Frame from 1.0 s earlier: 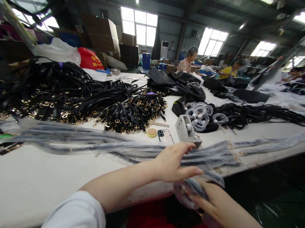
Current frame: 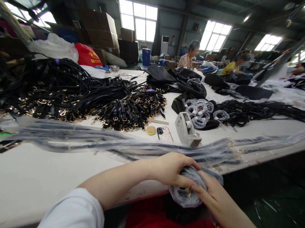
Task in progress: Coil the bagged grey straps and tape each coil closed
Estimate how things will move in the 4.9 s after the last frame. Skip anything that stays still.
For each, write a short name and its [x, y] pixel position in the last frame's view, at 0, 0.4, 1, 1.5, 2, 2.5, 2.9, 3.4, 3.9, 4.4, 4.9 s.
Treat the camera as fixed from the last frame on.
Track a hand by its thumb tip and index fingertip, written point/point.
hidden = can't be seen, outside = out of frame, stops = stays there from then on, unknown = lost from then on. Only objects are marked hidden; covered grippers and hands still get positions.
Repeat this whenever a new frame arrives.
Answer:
grey strap in clear plastic sleeve: [188, 187] [192, 171] [191, 181] [190, 190] [191, 181] [190, 177] [185, 164] [182, 160] [171, 141] [175, 146] [175, 149]
white and brown paper strip: hidden hidden hidden hidden hidden hidden [232, 126] [241, 165] [175, 176] [172, 171] [170, 169]
left hand: [197, 193]/[201, 171] [198, 158]/[196, 152] [199, 167]/[201, 164] [206, 179]/[206, 177] [200, 169]/[202, 168] [198, 166]/[198, 166] [190, 150]/[191, 152] [186, 143]/[187, 146] [174, 125]/[175, 126] [179, 130]/[181, 132] [180, 132]/[182, 133]
right hand: [192, 181]/[185, 172] [195, 176]/[189, 171] [191, 174]/[189, 173] [186, 183]/[182, 173] [215, 157]/[207, 158] [197, 141]/[199, 143] [234, 128]/[231, 126] [237, 168]/[236, 167] [185, 191]/[188, 196] [172, 175]/[173, 169] [174, 174]/[173, 171]

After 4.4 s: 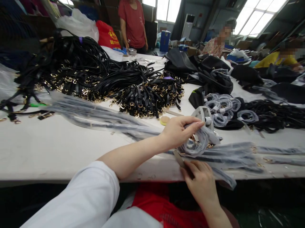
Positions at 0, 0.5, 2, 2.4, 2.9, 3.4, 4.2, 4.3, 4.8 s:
grey strap in clear plastic sleeve: [195, 141] [196, 144] [198, 144] [197, 144] [198, 145] stops
left hand: [205, 125]/[205, 127] [205, 127]/[206, 129] [206, 128]/[207, 131] [207, 128]/[207, 130] [208, 130]/[208, 131] [208, 130]/[208, 132] stops

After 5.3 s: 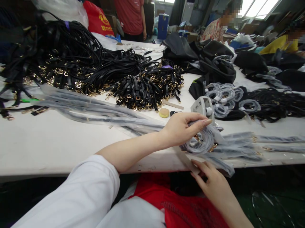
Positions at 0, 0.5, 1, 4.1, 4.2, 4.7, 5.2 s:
grey strap in clear plastic sleeve: [199, 139] [198, 139] [199, 139] hidden hidden [203, 165] [201, 175]
white and brown paper strip: [187, 161] [179, 165] [179, 166] hidden hidden [218, 149] [218, 158]
right hand: [194, 172]/[190, 162] [182, 187]/[176, 172] [181, 187]/[175, 175] unknown

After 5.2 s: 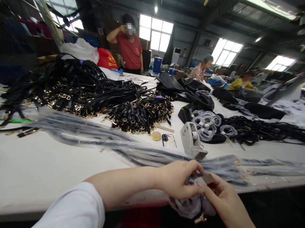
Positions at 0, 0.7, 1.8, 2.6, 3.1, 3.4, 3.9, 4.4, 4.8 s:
grey strap in clear plastic sleeve: [191, 203] [186, 184] [194, 174] [190, 161] [202, 174] [207, 170] [204, 176] [196, 166] [198, 176]
white and brown paper strip: [204, 181] [195, 175] [195, 174] [190, 155] [199, 176] [202, 172] [205, 176] [199, 166] [192, 171]
left hand: [202, 197]/[205, 175] [193, 177]/[201, 175] [194, 172]/[199, 166] [195, 161]/[194, 149] [201, 183]/[214, 172] [203, 182]/[214, 168] [207, 191]/[211, 161] [198, 173]/[198, 147] [198, 175]/[197, 155]
right hand: [198, 182]/[197, 185] [205, 185]/[194, 172] [208, 160]/[205, 165] [193, 167]/[188, 174] [194, 173]/[188, 168] [198, 173]/[191, 171] [197, 167]/[195, 175] [208, 175]/[219, 160] [201, 185]/[193, 168]

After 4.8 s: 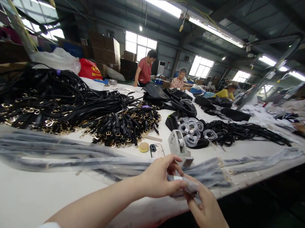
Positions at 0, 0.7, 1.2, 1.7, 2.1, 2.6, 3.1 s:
grey strap in clear plastic sleeve: [185, 186] [194, 187] [195, 184] [191, 185] [192, 164] [194, 133] [194, 133]
white and brown paper strip: [179, 181] [193, 200] [193, 190] [185, 184] hidden hidden hidden
grey strap in clear plastic sleeve: hidden hidden hidden hidden hidden [179, 176] [175, 183]
left hand: [184, 185]/[182, 163] [192, 199]/[188, 179] [192, 208]/[192, 181] [184, 189]/[195, 179] [177, 162]/[179, 154] [171, 185]/[169, 177] [161, 181]/[160, 172]
right hand: [189, 195]/[180, 177] [197, 191]/[201, 179] [201, 186]/[200, 177] [193, 187]/[191, 176] [195, 160]/[194, 165] [193, 171]/[191, 168] [190, 186]/[188, 184]

